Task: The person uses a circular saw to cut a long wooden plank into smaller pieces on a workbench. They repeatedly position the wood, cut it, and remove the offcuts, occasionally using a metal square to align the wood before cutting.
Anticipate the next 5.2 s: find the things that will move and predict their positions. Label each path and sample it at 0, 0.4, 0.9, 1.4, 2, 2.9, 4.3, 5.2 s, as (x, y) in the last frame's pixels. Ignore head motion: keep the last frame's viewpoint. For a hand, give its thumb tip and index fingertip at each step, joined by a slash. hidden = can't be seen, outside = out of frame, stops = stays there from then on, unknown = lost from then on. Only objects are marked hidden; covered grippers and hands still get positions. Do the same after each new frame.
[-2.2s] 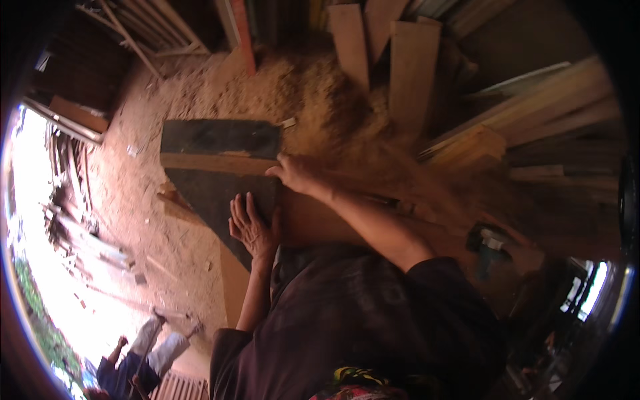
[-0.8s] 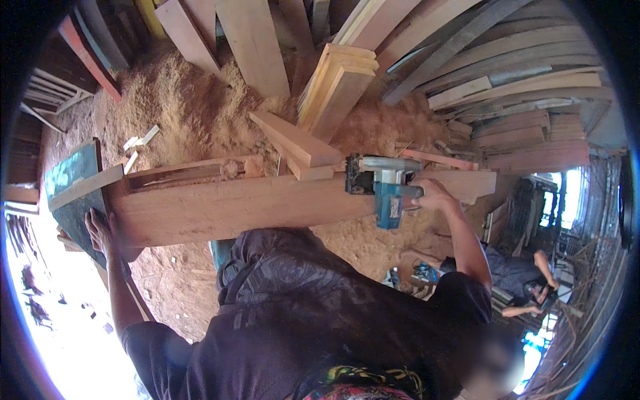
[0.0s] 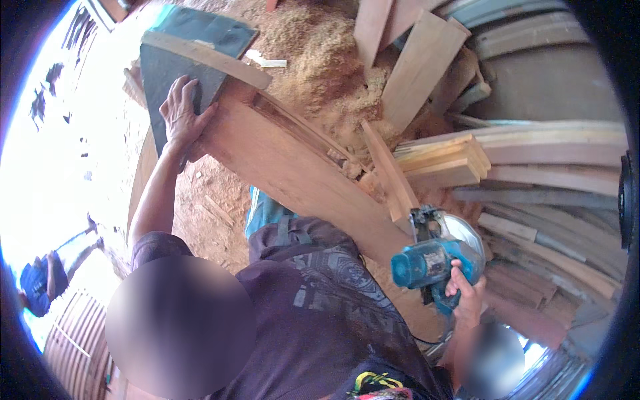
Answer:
teal circular saw: (440, 258) (357, 97) (259, 31) (253, 25) (259, 18) (264, 22) (270, 19) (275, 17)
left hand: (214, 104)/(195, 79) (221, 106)/(201, 78) (224, 117)/(205, 86) (226, 121)/(207, 89) (226, 123)/(207, 90) (239, 127)/(219, 97) (248, 138)/(229, 105) (254, 143)/(230, 111)
right hand: (454, 270)/(457, 262) (396, 135)/(399, 124) (298, 65)/(305, 60) (295, 79)/(307, 74) (292, 79)/(306, 75) (290, 81)/(298, 74) (285, 77)/(291, 64) (279, 75)/(285, 61)

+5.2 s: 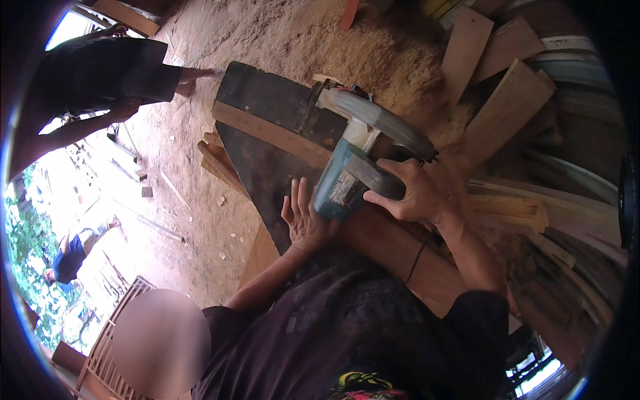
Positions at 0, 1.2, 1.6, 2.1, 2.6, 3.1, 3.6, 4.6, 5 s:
teal circular saw: (365, 148) (383, 158) (381, 161) (396, 179) (493, 309) (482, 325) (479, 313) (474, 289) (477, 295)
black triangular saw guide with wooden strip: (275, 142) (274, 143) (265, 141) (265, 140) (290, 137) (271, 126) (265, 114) (262, 123) (271, 112)
left hand: (335, 214)/(312, 187) (341, 222)/(335, 215) (339, 219)/(331, 214) (333, 207)/(323, 211) (317, 184)/(301, 175) (292, 162)/(273, 139) (283, 150)/(267, 124) (310, 164)/(280, 136) (306, 152)/(291, 130)
right hand: (368, 196)/(372, 177) (362, 196)/(362, 167) (348, 184)/(346, 160) (339, 164)/(342, 141) (477, 292)/(488, 275) (473, 336)/(484, 329) (473, 327)/(478, 318) (473, 299)/(481, 291) (475, 302)/(482, 294)

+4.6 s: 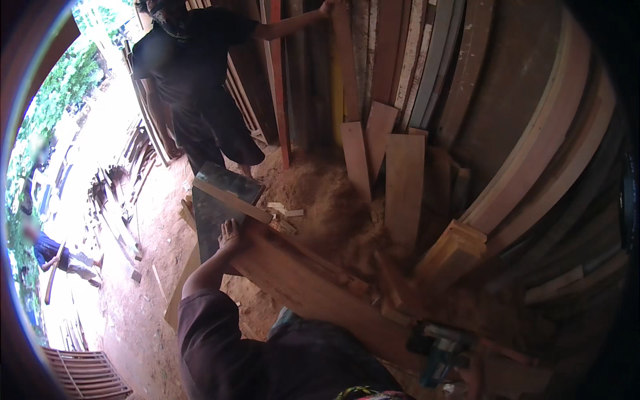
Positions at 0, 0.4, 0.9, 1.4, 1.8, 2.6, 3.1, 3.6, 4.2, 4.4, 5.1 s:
black triangular saw guide with wooden strip: (222, 203) (230, 201) (227, 205) (233, 206) (232, 202) (236, 209) (239, 207) (238, 206) (236, 208) (234, 212) (250, 206)
left hand: (250, 240)/(233, 218) (250, 235)/(242, 218) (247, 237)/(241, 219) (256, 243)/(252, 222) (264, 242)/(256, 222) (260, 246)/(254, 226) (230, 321)/(236, 330) (252, 342)/(259, 347) (256, 340)/(262, 343) (242, 326)/(247, 327) (241, 298)/(247, 298)
right hand: (454, 369)/(461, 356) (454, 367)/(460, 355) (429, 325)/(437, 314) (294, 284)/(297, 277) (285, 216)/(287, 204) (271, 218)/(285, 207) (271, 218)/(284, 209) (273, 216)/(284, 206) (270, 216)/(283, 209) (267, 217)/(278, 210) (280, 221)/(293, 211)

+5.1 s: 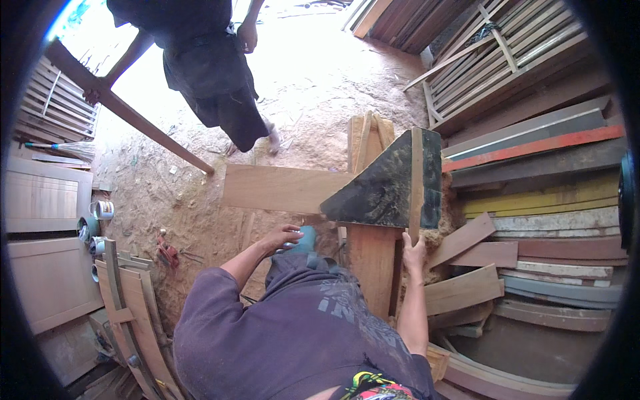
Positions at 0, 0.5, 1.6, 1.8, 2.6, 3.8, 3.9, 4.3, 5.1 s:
black triangular saw guide with wooden strip: (397, 185) (396, 184) (402, 188) (396, 186) (443, 272) (446, 300) (448, 304) (439, 315) (447, 307)
light brown wooden plank: (290, 190) (289, 188) (289, 190) (290, 187) (315, 167) (409, 196) (411, 201) (393, 218) (369, 220)
left hand: (302, 234)/(300, 231) (310, 200)/(320, 206) (317, 201)/(331, 209) (315, 199)/(330, 206) (274, 169)/(283, 168) (396, 206)/(402, 186) (397, 211)/(405, 191) (380, 241)/(402, 225) (326, 188)/(324, 168)
right hand: (405, 232)/(414, 233) (405, 231)/(414, 232) (405, 234)/(412, 235) (404, 235)/(409, 239) (412, 308)/(408, 316) (409, 331)/(403, 337) (409, 333)/(403, 339) (408, 336)/(401, 342) (415, 337)/(408, 342)

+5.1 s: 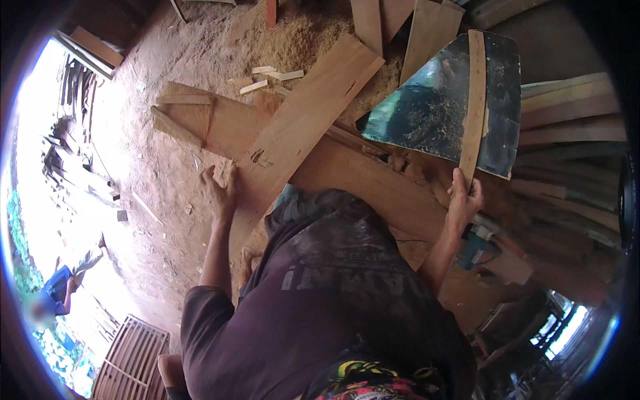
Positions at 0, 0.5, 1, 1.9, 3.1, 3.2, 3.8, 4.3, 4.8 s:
black triangular saw guide with wooden strip: (455, 105) (445, 101) (416, 99) (238, 117) (234, 97) (234, 96) (233, 101) (229, 95) (239, 88)
light brown wooden plank: (290, 135) (282, 156) (240, 169) (219, 238) (221, 235) (221, 233) (223, 237) (220, 205) (220, 205)
left hand: (236, 171)/(215, 163) (238, 184)/(240, 201) (211, 186)/(218, 198) (203, 201)/(208, 207) (209, 184)/(215, 197) (209, 183)/(215, 197) (209, 183)/(216, 194) (274, 152)/(243, 124) (275, 139)/(245, 114)
right hand: (460, 169)/(459, 179) (470, 171)/(465, 182) (464, 176)/(460, 188) (307, 127)/(322, 142) (288, 100)/(301, 101) (287, 100)/(301, 101) (287, 102)/(301, 103) (279, 98)/(295, 99) (389, 177)/(392, 186)

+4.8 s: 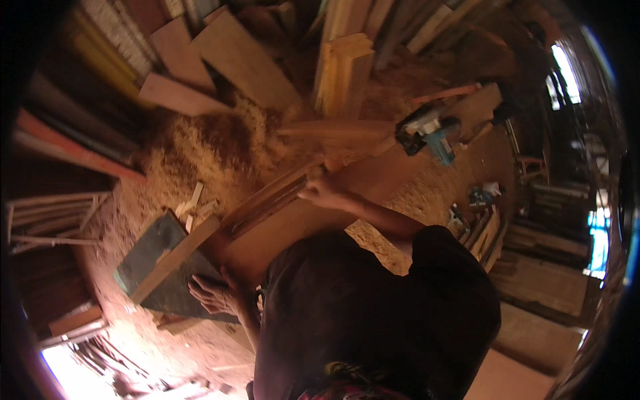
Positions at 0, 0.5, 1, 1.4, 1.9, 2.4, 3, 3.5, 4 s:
left hand: (222, 267)/(192, 276) (216, 266)/(187, 276) (210, 267)/(182, 276) (203, 270)/(175, 279) (203, 267)/(177, 276) unknown
right hand: (300, 197)/(311, 196) (319, 202)/(335, 209) (326, 197)/(333, 204) (424, 130)/(427, 125) (438, 136)/(432, 124) (435, 131)/(426, 122) (439, 133)/(429, 125) (445, 141)/(434, 128) (454, 140)/(445, 126)

